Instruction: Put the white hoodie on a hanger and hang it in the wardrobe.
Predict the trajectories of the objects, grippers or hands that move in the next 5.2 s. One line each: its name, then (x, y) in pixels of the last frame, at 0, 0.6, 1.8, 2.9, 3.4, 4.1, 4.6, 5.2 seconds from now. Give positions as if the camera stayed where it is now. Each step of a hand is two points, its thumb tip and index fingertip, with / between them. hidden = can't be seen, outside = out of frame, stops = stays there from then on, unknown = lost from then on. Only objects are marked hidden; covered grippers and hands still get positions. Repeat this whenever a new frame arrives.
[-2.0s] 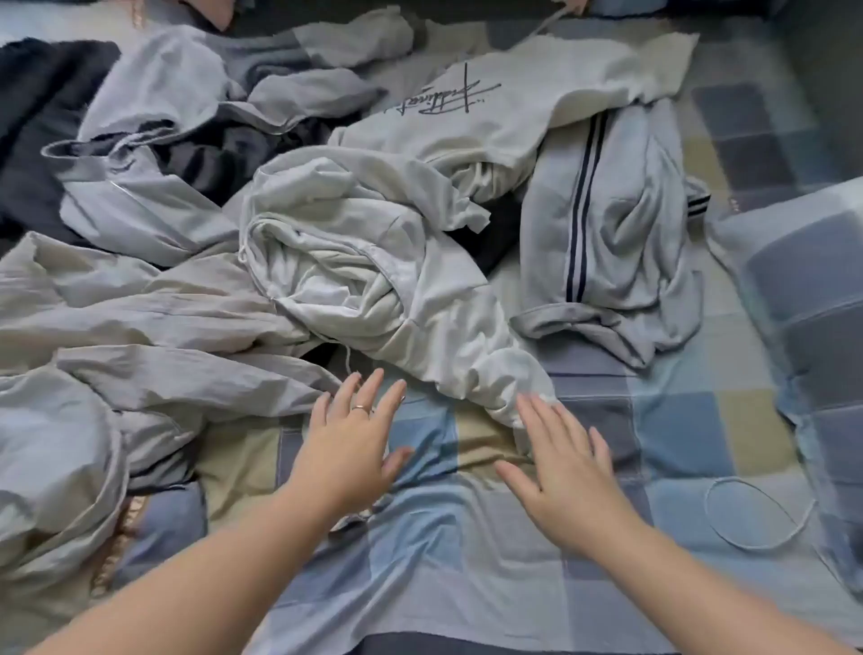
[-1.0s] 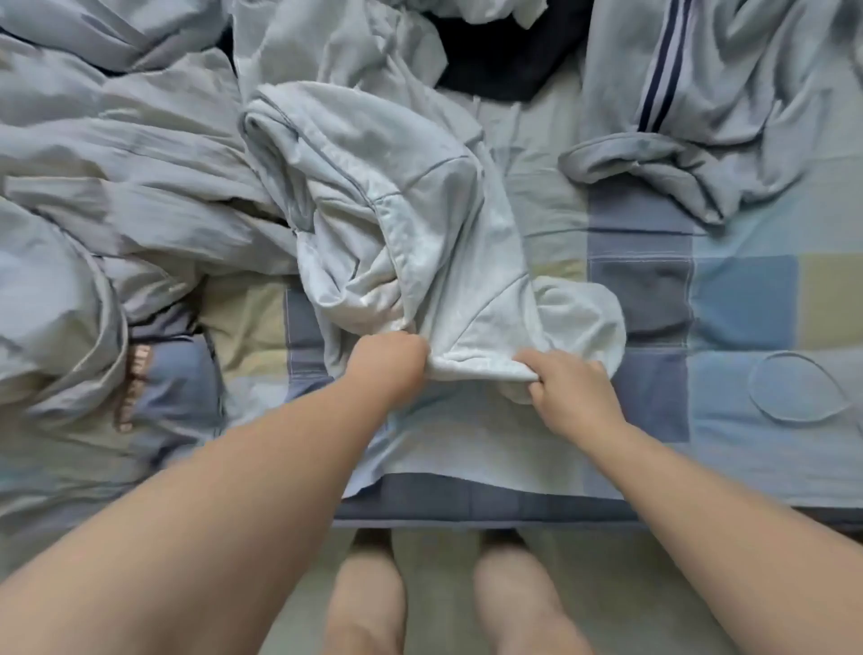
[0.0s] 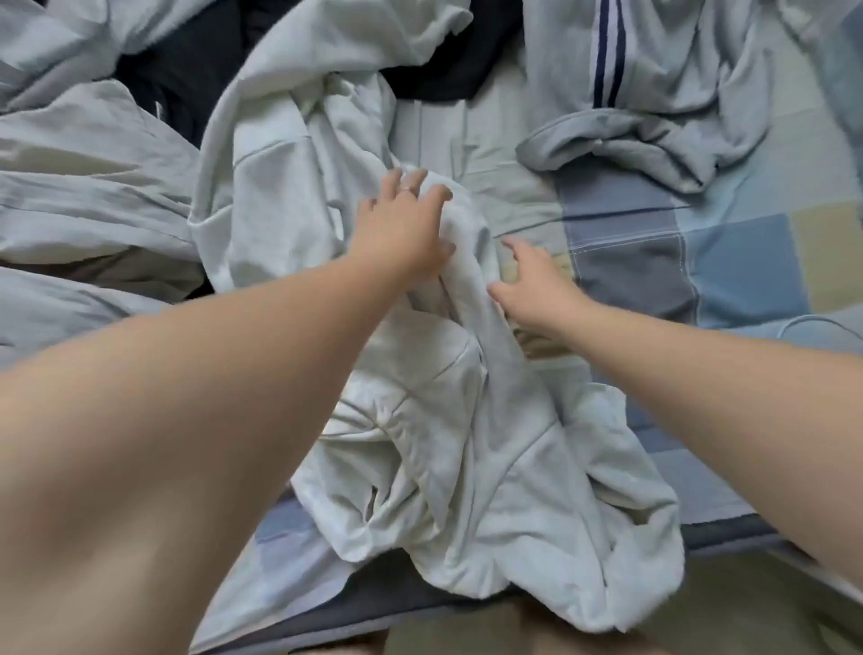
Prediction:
white hoodie with blue lettering: (425, 331) (396, 352) hidden hidden hidden hidden hidden hidden
left hand: (449, 242)/(445, 193) (403, 361)/(416, 359) unknown
right hand: (492, 283)/(504, 240) (512, 351)/(513, 370) unknown

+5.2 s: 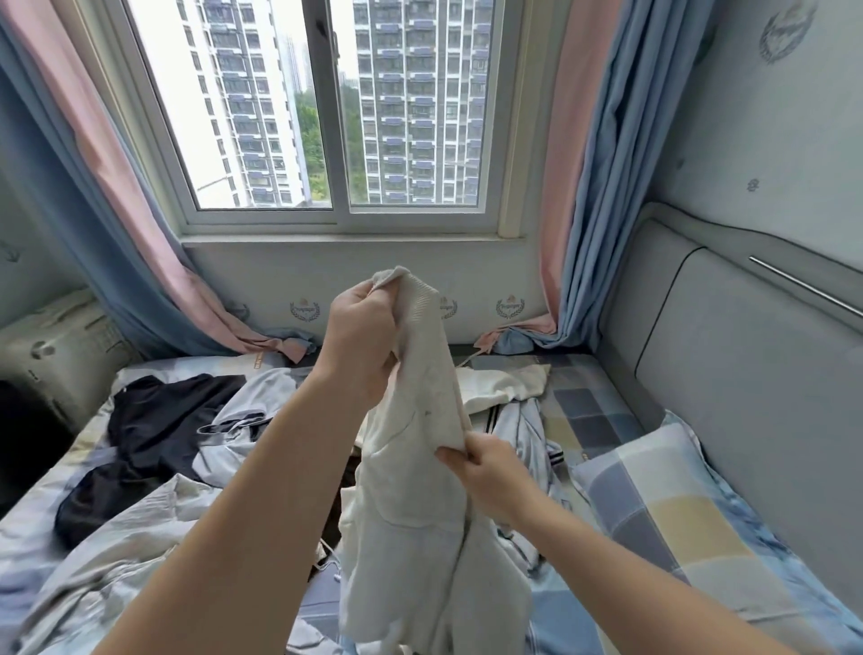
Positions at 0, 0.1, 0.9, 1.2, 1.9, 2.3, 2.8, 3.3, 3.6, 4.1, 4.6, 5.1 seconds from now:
white hoodie with blue lettering: (415, 486) (426, 493) (489, 487) (458, 483) (450, 513) (537, 513) (507, 495) (423, 540) (427, 514) (497, 509) (535, 503) (472, 552)
left hand: (392, 287)/(418, 286) (395, 304)/(410, 298) (460, 378)/(464, 400) (450, 323)/(470, 340) (431, 368)/(431, 379) (504, 484)/(471, 458) (461, 415)/(455, 446) (401, 375)/(416, 391) (405, 351)/(425, 359) (441, 446)/(447, 470) (510, 440)/(512, 473) (428, 414)/(455, 416)
right hand: (439, 448)/(439, 458) (457, 436)/(455, 455) (532, 348)/(535, 317) (493, 437)/(504, 390) (524, 464)/(507, 461) (547, 380)/(529, 385) (560, 338)/(553, 326) (452, 488)/(448, 490) (438, 503)/(459, 455) (568, 344)/(541, 342) (518, 325)/(489, 330) (519, 408)/(526, 412)

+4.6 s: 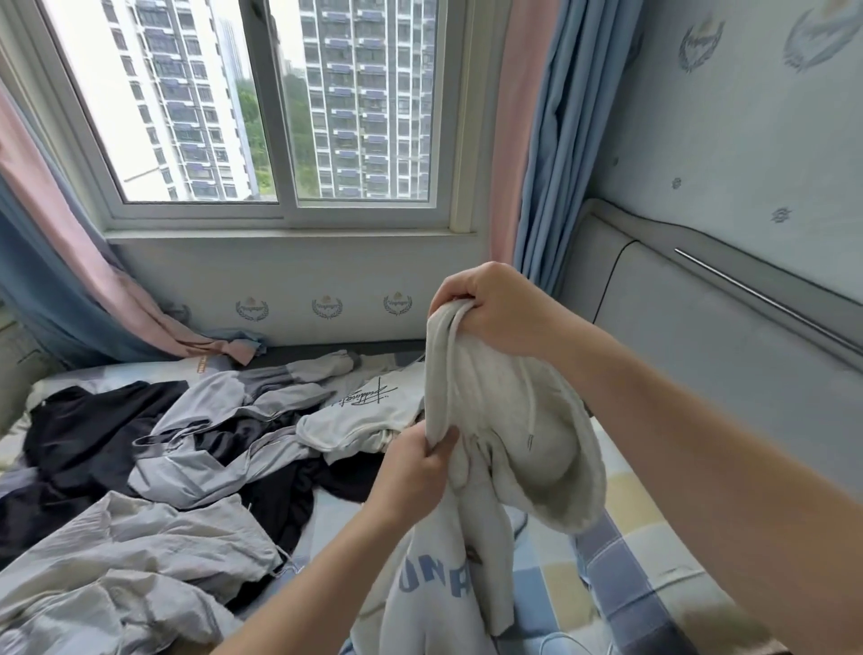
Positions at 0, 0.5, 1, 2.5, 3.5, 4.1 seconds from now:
white hoodie with blue lettering: (479, 486) (421, 540) (411, 560) (419, 566) (258, 629) hidden
left hand: (456, 427)/(458, 459) (374, 407)/(402, 408) (405, 404)/(416, 419) (386, 509)/(388, 508) (233, 541)/(280, 526) unknown
right hand: (458, 315)/(430, 320) (463, 396)/(470, 400) (445, 432)/(439, 497) (487, 449)/(468, 437) outside unknown

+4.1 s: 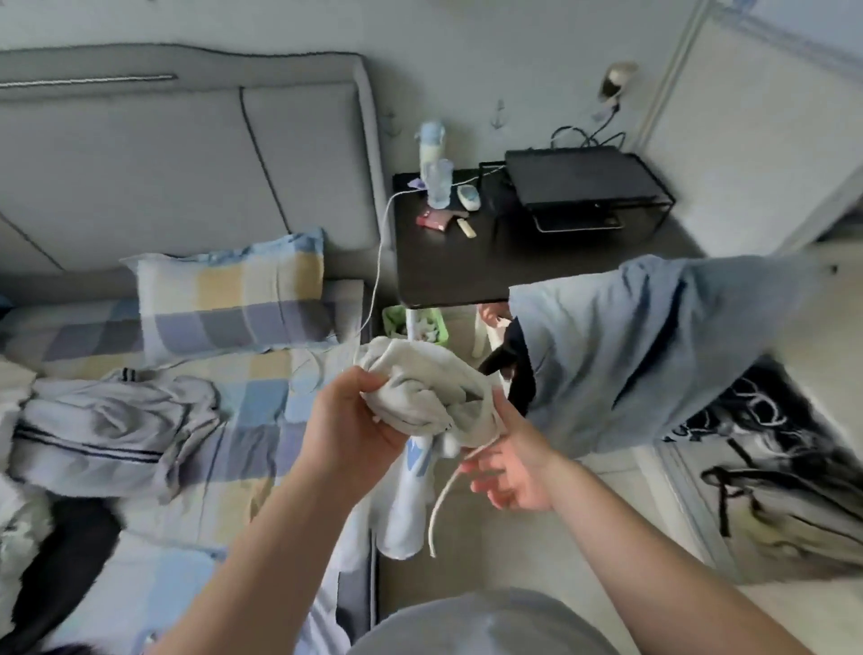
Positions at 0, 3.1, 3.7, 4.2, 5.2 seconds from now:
white hoodie with blue lettering: (421, 425) outside outside outside outside

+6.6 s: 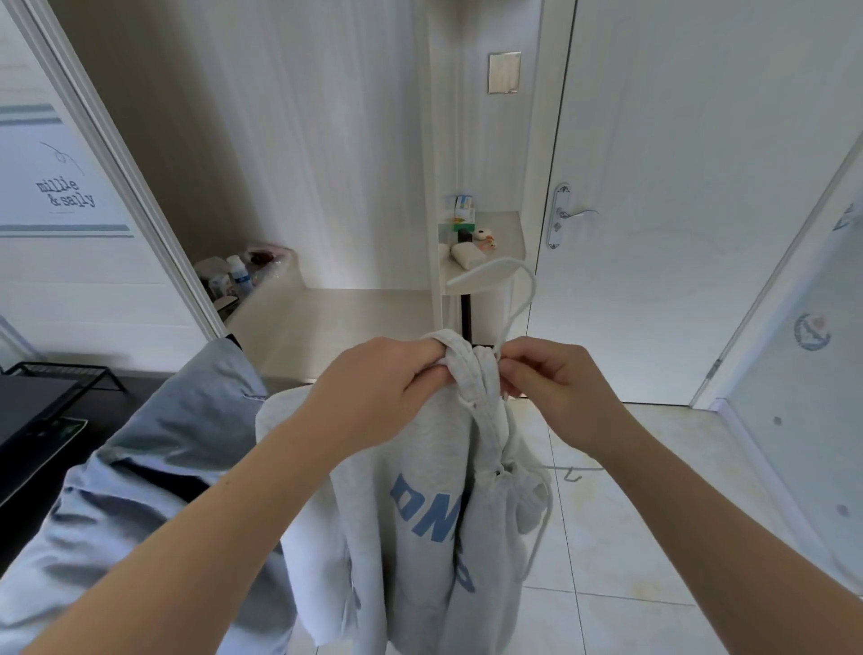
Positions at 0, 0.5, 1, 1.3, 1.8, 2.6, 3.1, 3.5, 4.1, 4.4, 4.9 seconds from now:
white hoodie with blue lettering: (418, 506) (438, 501) (416, 542) (413, 555) (461, 541) (465, 523) (432, 507) (423, 500) (396, 508) (364, 494) (341, 520)
white wire hanger: (499, 392) (466, 349) (445, 400) (415, 410) (468, 384) (498, 339) (424, 298) (437, 284) (398, 310) (354, 300) (403, 274)
left hand: (450, 362)/(443, 379) (417, 339)/(410, 373) (393, 383)/(375, 420) (376, 420)/(358, 450) (402, 395)/(413, 415) (367, 358)/(381, 368) (349, 326)/(358, 368) (360, 305)/(357, 347) (317, 327)/(308, 359) (272, 321)/(275, 351) (322, 317)/(319, 354)
right hand: (497, 365)/(485, 378) (456, 453)/(465, 443) (530, 506)/(522, 479) (573, 420)/(563, 423) (510, 377)/(483, 376) (491, 310)/(532, 331) (501, 327)/(508, 280) (468, 406)/(472, 399) (467, 406)/(489, 410) (556, 425)/(580, 425) (396, 497)/(389, 420)

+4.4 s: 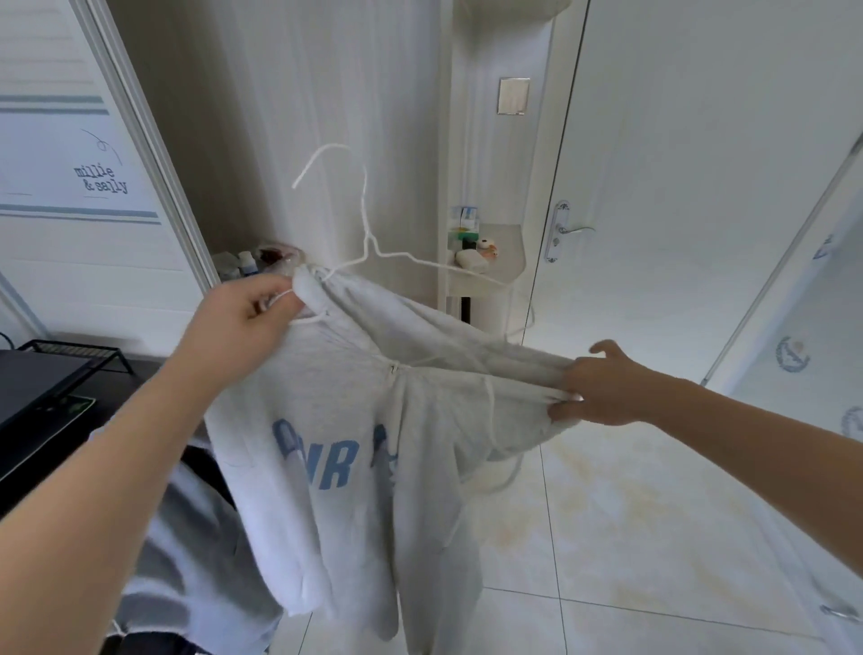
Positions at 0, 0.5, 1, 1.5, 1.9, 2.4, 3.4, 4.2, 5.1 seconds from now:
white hoodie with blue lettering: (378, 452) (358, 470) (407, 497) (442, 479) (441, 435) (437, 451) (446, 460) (444, 443) (464, 444)
white wire hanger: (380, 277) (425, 256) (406, 318) (401, 319) (400, 301) (371, 318) (359, 341) (401, 353) (483, 305)
left hand: (309, 291)/(311, 316) (353, 290)/(348, 321) (338, 320)/(346, 309) (331, 316)/(349, 342) (337, 286)/(341, 338) (348, 295)/(337, 332) (340, 310)/(324, 362) (428, 333)/(385, 368) (402, 311)/(416, 288)
right hand: (549, 406)/(571, 408) (406, 455)/(401, 391) (481, 455)/(502, 448) (552, 382)/(575, 382) (574, 330)/(563, 325) (555, 352)/(548, 348) (567, 435)/(567, 447) (535, 301)/(537, 300) (468, 289)/(526, 322)

